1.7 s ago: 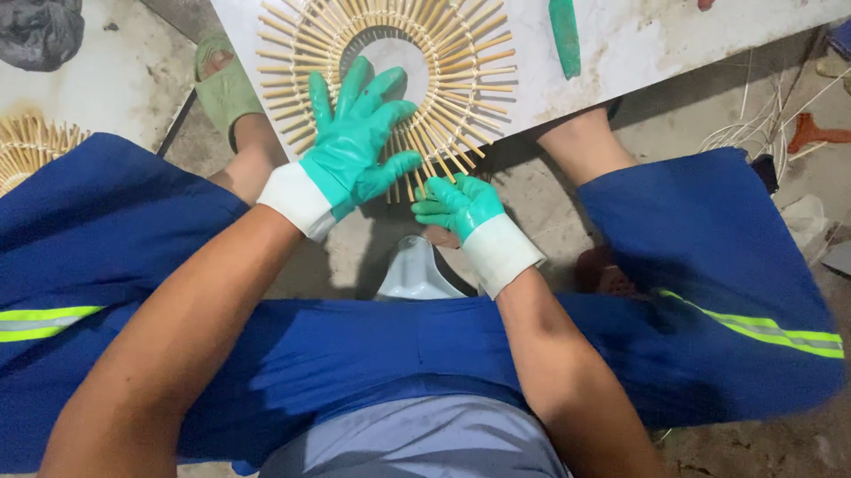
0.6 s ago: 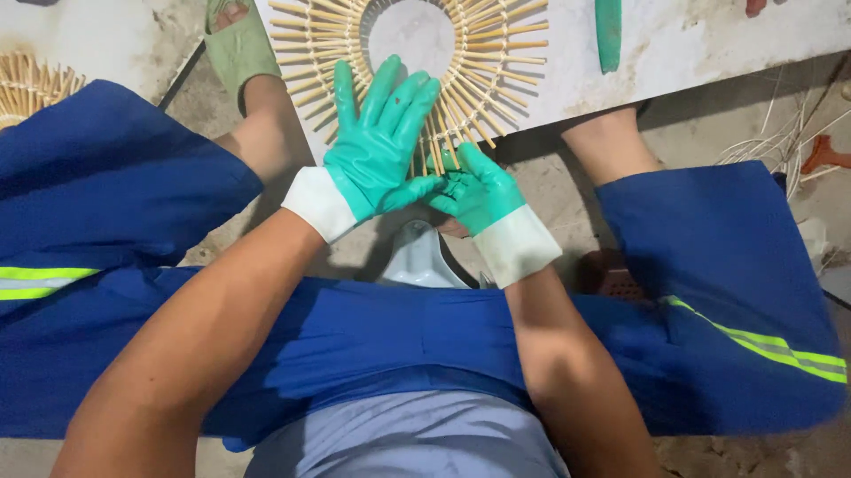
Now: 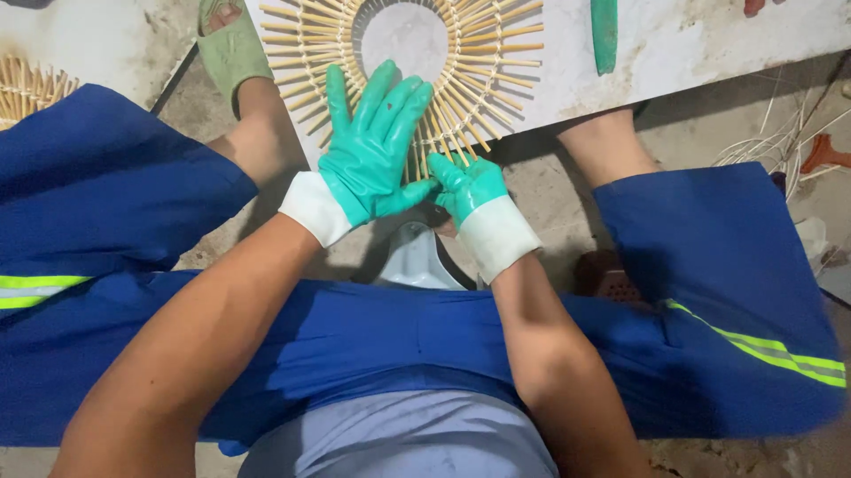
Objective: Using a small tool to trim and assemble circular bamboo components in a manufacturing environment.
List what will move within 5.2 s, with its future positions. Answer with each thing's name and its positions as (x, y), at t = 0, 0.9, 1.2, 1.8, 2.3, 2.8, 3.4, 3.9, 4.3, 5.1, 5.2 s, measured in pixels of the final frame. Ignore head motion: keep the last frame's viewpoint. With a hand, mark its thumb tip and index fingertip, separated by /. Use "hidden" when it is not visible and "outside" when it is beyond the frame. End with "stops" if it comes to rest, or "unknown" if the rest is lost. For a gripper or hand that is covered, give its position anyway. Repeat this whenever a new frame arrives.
small yellow-green abrasive pad: hidden (431, 181) (435, 178) (445, 171) (439, 168) (436, 168) hidden hidden hidden hidden hidden
left hand: (431, 189)/(421, 85) (424, 130)/(418, 88) (426, 127)/(422, 86) (423, 126)/(421, 81) (411, 127)/(424, 82) (417, 121)/(426, 78) (418, 124)/(430, 84) (416, 122)/(430, 89) (425, 129)/(435, 95) (419, 124)/(431, 87) (410, 123)/(424, 91)
right hand: (436, 161)/(430, 165) (440, 172)/(438, 172) (448, 167)/(447, 165) (459, 157)/(455, 157) (455, 159)/(447, 158) (450, 158)/(444, 158) (455, 157)/(446, 153) (465, 152)/(454, 148) stops

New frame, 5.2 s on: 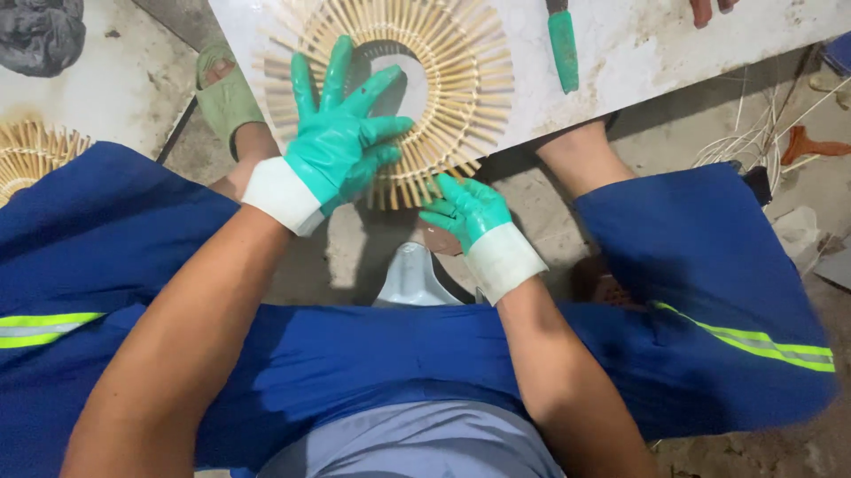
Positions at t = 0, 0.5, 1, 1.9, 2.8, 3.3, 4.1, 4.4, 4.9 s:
left hand: (392, 157)/(403, 127) (395, 156)/(405, 126) (371, 146)/(391, 130) (399, 153)/(412, 124) (389, 153)/(406, 130) (393, 151)/(406, 134) (399, 165)/(411, 140) (401, 160)/(410, 132) (409, 161)/(415, 128)
right hand: (450, 180)/(444, 174) (447, 182)/(439, 179) (447, 182)/(444, 179) (449, 183)/(443, 179) (457, 176)/(448, 170) (433, 198)/(429, 192) (451, 181)/(446, 175) stops

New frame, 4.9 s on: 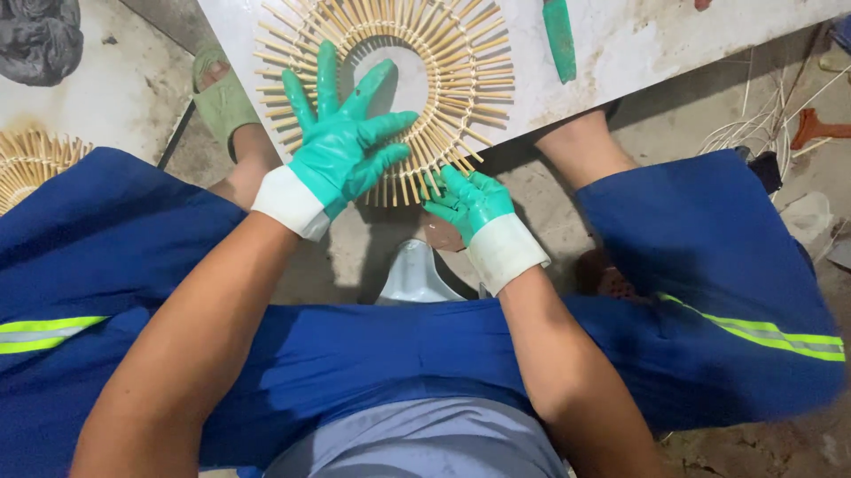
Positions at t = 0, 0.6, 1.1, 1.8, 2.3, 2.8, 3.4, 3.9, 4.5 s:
small yellow-green abrasive pad: hidden hidden hidden hidden hidden hidden hidden (475, 175) (444, 178)
left hand: (403, 157)/(408, 124) (398, 151)/(408, 120) (408, 150)/(416, 109) (400, 157)/(404, 124) (397, 155)/(404, 117) (399, 156)/(401, 124) (379, 165)/(392, 136) (480, 184)/(464, 137) (442, 180)/(432, 168)
right hand: (451, 174)/(447, 166) (455, 173)/(454, 174) (447, 181)/(448, 177) (455, 179)/(449, 175) (445, 182)/(445, 180) (439, 191)/(437, 187) (461, 169)/(457, 171) (512, 175)/(481, 174) (464, 206)/(445, 177)

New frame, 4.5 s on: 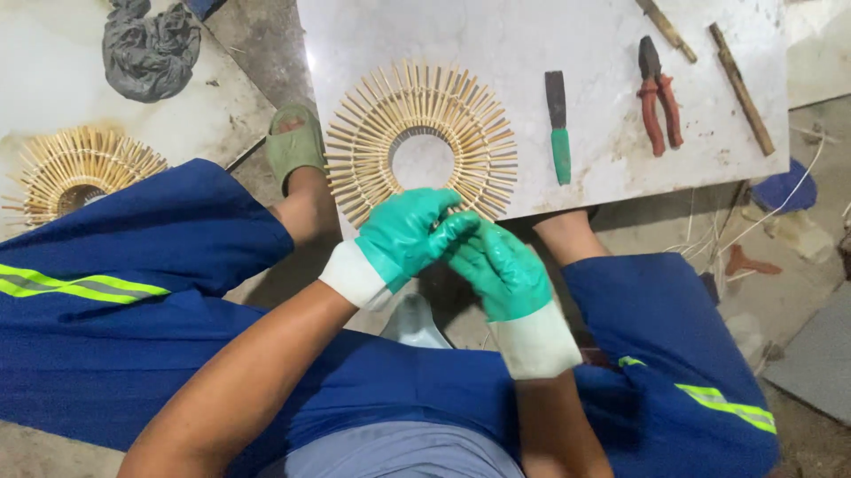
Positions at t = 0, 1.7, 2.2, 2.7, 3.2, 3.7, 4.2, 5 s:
round bamboo spoke ring: (420, 157) (44, 173) (51, 145) (51, 145) (51, 145) (51, 145) (51, 145) hidden
round bamboo spoke ring: (85, 199) (85, 199) (65, 265) (92, 264) (39, 30) (476, 140) (477, 134) (470, 120)
left hand: (468, 223)/(459, 215) (38, 168)/(26, 178) (183, 263)/(149, 269) (191, 267)/(156, 264) (142, 191)/(107, 147) (439, 213)/(440, 178) (443, 199)/(455, 174) (450, 190)/(460, 164)

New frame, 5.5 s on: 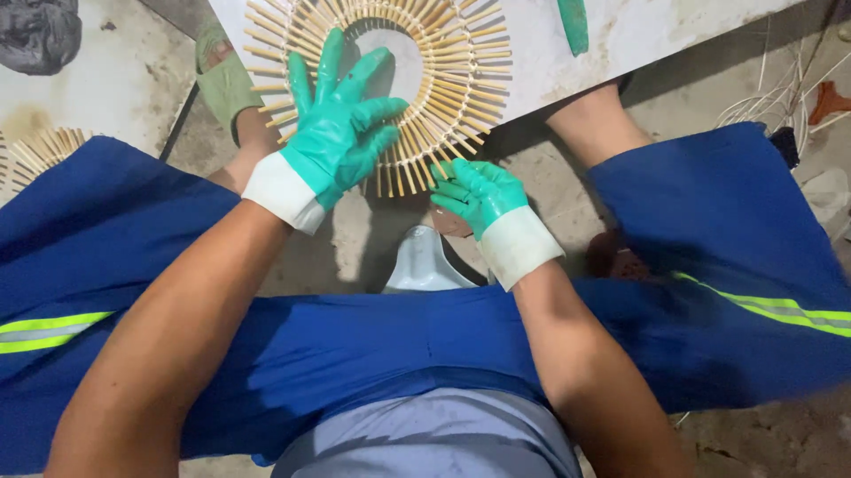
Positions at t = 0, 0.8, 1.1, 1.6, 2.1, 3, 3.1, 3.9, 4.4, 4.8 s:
round bamboo spoke ring: (379, 64) (397, 76) (391, 76) (391, 77) (390, 74) stops
left hand: (394, 141)/(401, 112) (421, 156)/(426, 116) (410, 150)/(421, 113) (407, 149)/(414, 122) (406, 148)/(415, 122) (402, 139)/(409, 105) (402, 142)/(412, 115) stops
right hand: (463, 168)/(457, 167) (462, 163)/(451, 157) (462, 170)/(458, 166) (466, 171)/(457, 167) (451, 181)/(448, 177) (441, 188)/(441, 183) (442, 186)/(437, 183) (444, 184)/(443, 185) (447, 181)/(444, 183) (454, 176)/(444, 180)

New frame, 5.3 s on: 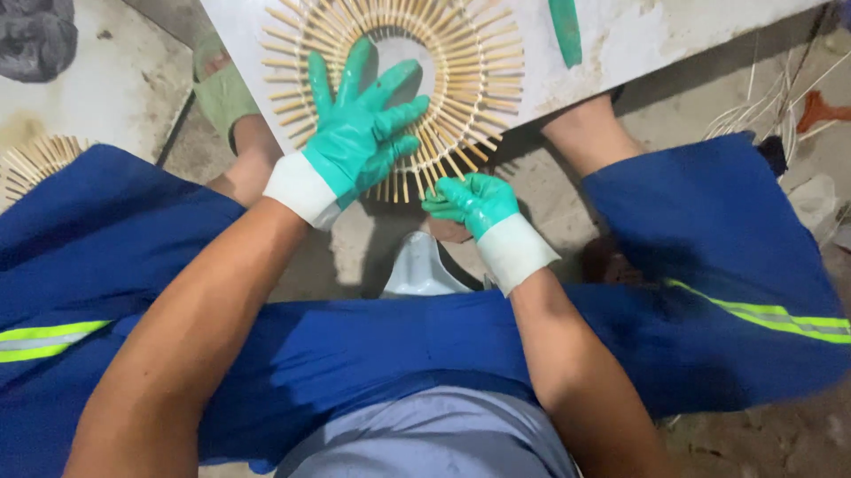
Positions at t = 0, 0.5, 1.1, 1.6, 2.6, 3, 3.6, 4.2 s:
left hand: (411, 150)/(423, 109) (408, 154)/(416, 125) (404, 151)/(414, 125) (400, 151)/(408, 132) (390, 151)/(411, 125) (414, 160)/(427, 116) stops
right hand: (446, 186)/(443, 190) (464, 178)/(456, 176) (454, 182)/(448, 179) (462, 179)/(457, 176) (456, 179)/(453, 175) (454, 175)/(451, 174) (455, 180)/(450, 179) (449, 188)/(447, 185)

